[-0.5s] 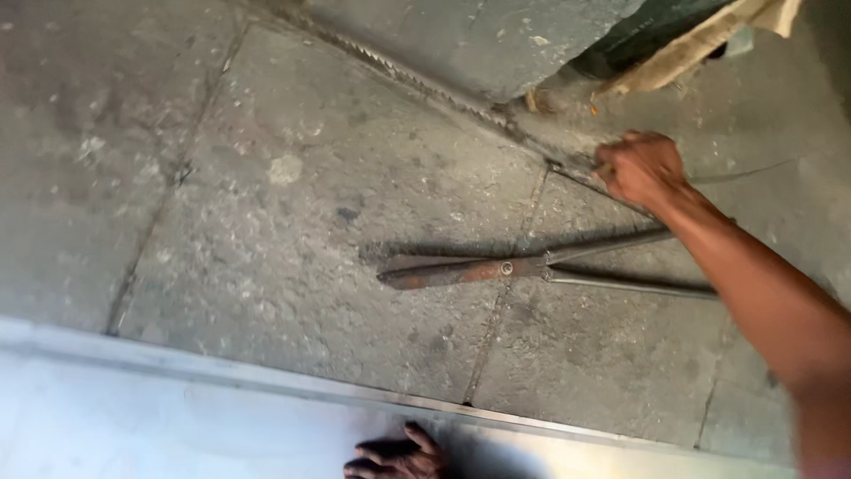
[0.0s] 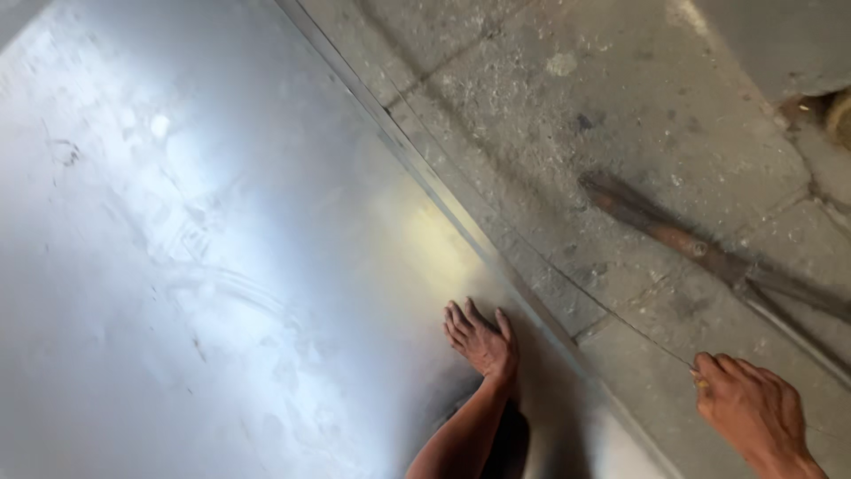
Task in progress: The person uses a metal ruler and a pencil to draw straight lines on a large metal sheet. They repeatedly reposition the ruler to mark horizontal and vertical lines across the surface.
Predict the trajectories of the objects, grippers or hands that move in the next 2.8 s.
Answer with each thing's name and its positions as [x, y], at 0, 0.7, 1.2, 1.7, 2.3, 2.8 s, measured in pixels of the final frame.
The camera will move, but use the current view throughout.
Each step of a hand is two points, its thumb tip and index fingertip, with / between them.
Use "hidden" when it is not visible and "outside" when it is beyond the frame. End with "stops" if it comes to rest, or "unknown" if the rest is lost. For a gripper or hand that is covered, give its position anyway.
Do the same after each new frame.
long serrated metal saw blade (straightedge): [592, 298] [486, 257] [526, 314] [563, 366] [557, 358] [535, 308]
small dark marking tool: hidden [361, 346] [354, 341] [406, 307] [471, 265] hidden
left hand: [492, 303]/[458, 290] [373, 328]/[334, 316] [370, 317]/[341, 306] [506, 256]/[453, 224] [507, 250]/[464, 233] [488, 227]/[464, 229]
right hand: [713, 391]/[715, 383] [578, 381]/[582, 359] [589, 424]/[611, 426] [596, 432]/[616, 434] [600, 428]/[612, 427] [606, 412]/[623, 414]

